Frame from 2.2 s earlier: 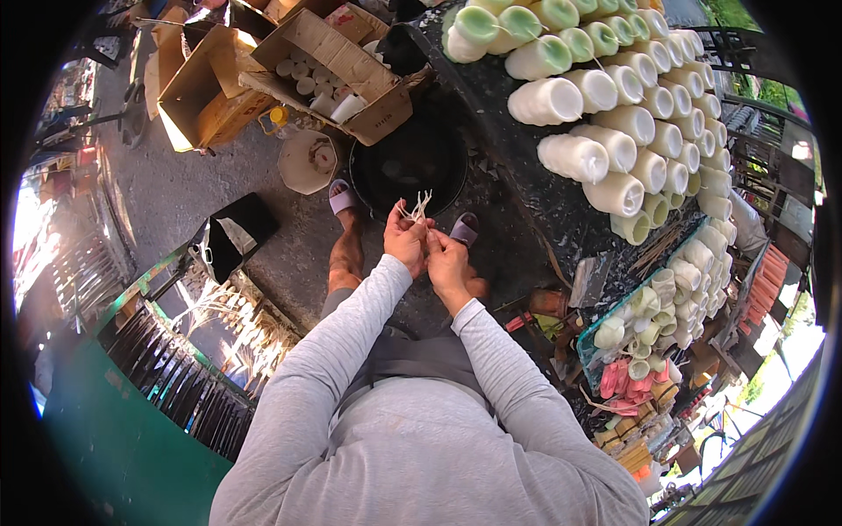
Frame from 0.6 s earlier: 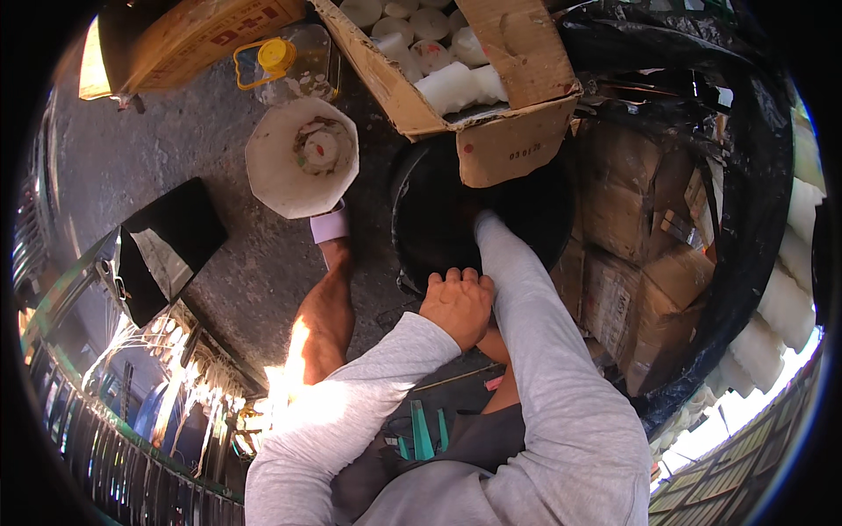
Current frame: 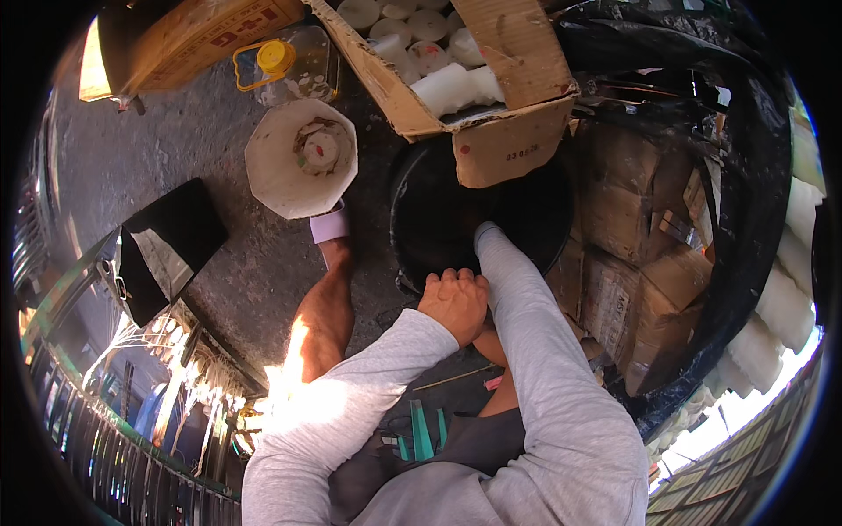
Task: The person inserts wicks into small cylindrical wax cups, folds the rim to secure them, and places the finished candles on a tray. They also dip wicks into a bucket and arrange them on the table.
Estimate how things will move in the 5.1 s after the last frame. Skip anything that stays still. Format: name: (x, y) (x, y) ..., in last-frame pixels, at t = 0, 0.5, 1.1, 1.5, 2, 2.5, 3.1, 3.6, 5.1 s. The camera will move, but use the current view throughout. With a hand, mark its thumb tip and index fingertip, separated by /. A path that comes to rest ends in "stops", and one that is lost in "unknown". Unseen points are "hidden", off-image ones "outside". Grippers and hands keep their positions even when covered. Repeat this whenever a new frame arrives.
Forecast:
bundle of white wicks: hidden hidden hidden (471, 220) (476, 232) (486, 250) (450, 235) (465, 239) (679, 494)
left hand: (476, 315)/(470, 290) (472, 314)/(470, 290) (472, 312)/(467, 285) (468, 250)/(456, 246) (477, 250)/(481, 256) (477, 268)/(482, 280) (445, 260)/(452, 272) (450, 262)/(456, 277) (676, 499)/(673, 494)
right hand: (454, 205)/(451, 204) (454, 204)/(452, 201) (453, 201)/(452, 196) (467, 223)/(463, 221) (491, 256)/(481, 260) (480, 238)/(472, 246) (481, 228)/(485, 230) (459, 231)/(455, 240) (680, 494)/(677, 495)

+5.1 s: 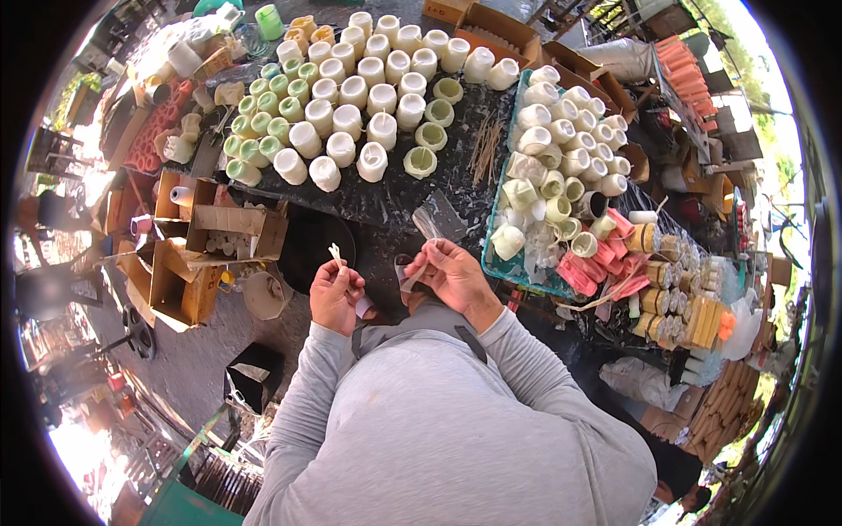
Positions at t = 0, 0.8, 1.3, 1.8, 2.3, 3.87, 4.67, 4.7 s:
bundle of white wicks: (339, 260) (379, 250) (388, 238) (371, 239) (359, 235) (366, 237) (346, 264) (347, 264)
single white wick: (424, 260) (401, 194) stops
left hand: (341, 264)/(344, 263) (382, 248)/(386, 249) (390, 234)/(393, 233) (358, 232)/(364, 233) (349, 227)/(351, 227) (371, 240)/(372, 241) (337, 262)/(340, 261) (337, 262)/(339, 262)
right hand: (433, 246)/(426, 250) (410, 202)/(414, 197) (396, 228)/(393, 229) (403, 220)/(399, 223) (389, 230)/(385, 239) (375, 234)/(373, 237) (403, 218)/(405, 221) (401, 219)/(402, 222)

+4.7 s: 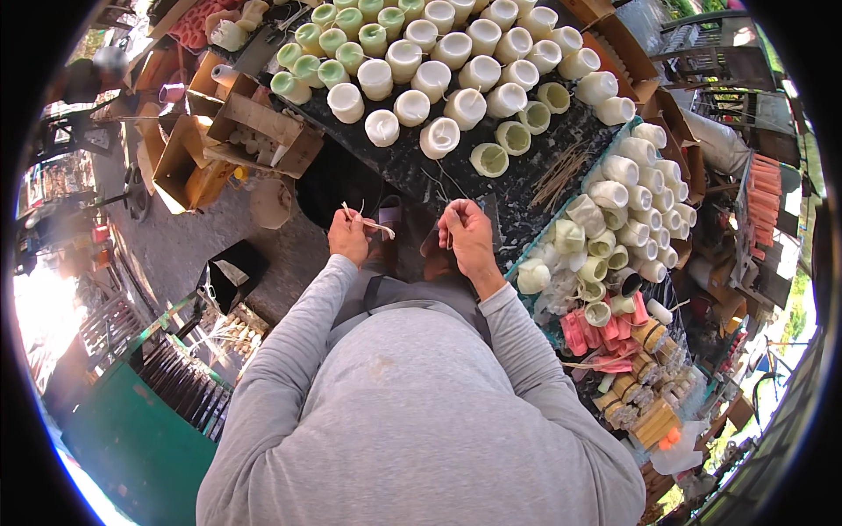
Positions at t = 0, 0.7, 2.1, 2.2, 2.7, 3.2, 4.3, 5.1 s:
bundle of white wicks: (367, 221) (398, 208) (372, 215) (380, 220) (422, 241) (412, 215) (381, 225) (400, 202)
single white wick: (446, 214) (424, 164) (436, 176) (436, 176) (436, 176) (436, 176) hidden hidden
left hand: (358, 215)/(360, 215) (396, 201)/(396, 203) (363, 204)/(360, 205) (373, 209)/(368, 209) (413, 222)/(417, 222) (408, 215)/(416, 216) (377, 225)/(381, 224) (394, 205)/(399, 206)
right hand: (443, 208)/(443, 212) (430, 176)/(435, 165) (455, 186)/(457, 190) (456, 179)/(467, 174) (416, 221)/(413, 217) (417, 209)/(414, 213) (415, 200)/(415, 188) (403, 199)/(401, 203)

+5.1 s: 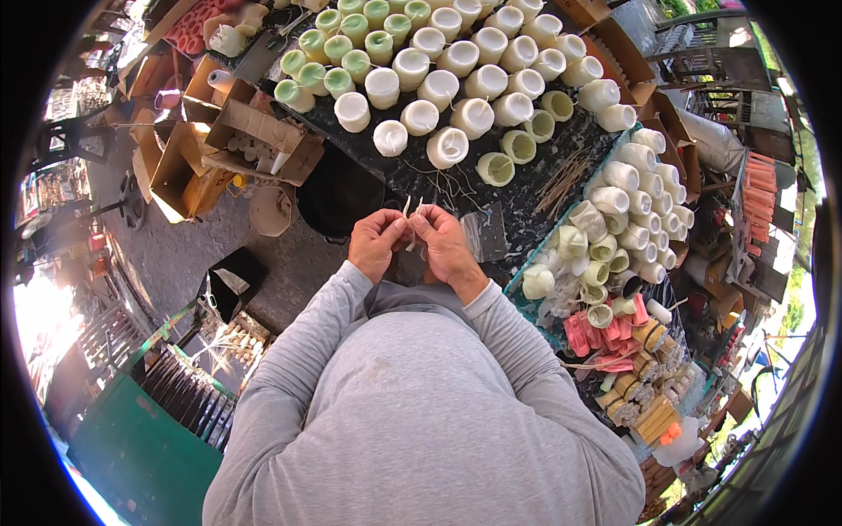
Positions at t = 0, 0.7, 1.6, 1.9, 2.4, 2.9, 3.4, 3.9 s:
bundle of white wicks: (409, 217) (407, 220) (442, 242) (489, 274) (483, 247) (479, 233) (490, 236) (470, 209)
single white wick: hidden hidden (508, 257) (513, 249) (492, 234) (527, 190) hidden hidden
left hand: (403, 220)/(407, 221) (392, 212)/(395, 211) (436, 238)/(436, 238) (488, 270)/(486, 272) (478, 246)/(476, 246) (477, 228)/(477, 231) (475, 221)/(476, 223) (461, 213)/(463, 213)
right hand: (413, 214)/(410, 218) (459, 221)/(458, 206) (526, 243)/(529, 235) (527, 240)/(530, 231) (497, 227)/(490, 227) (526, 195)/(528, 188) (522, 233)/(512, 237) (547, 245)/(538, 247)

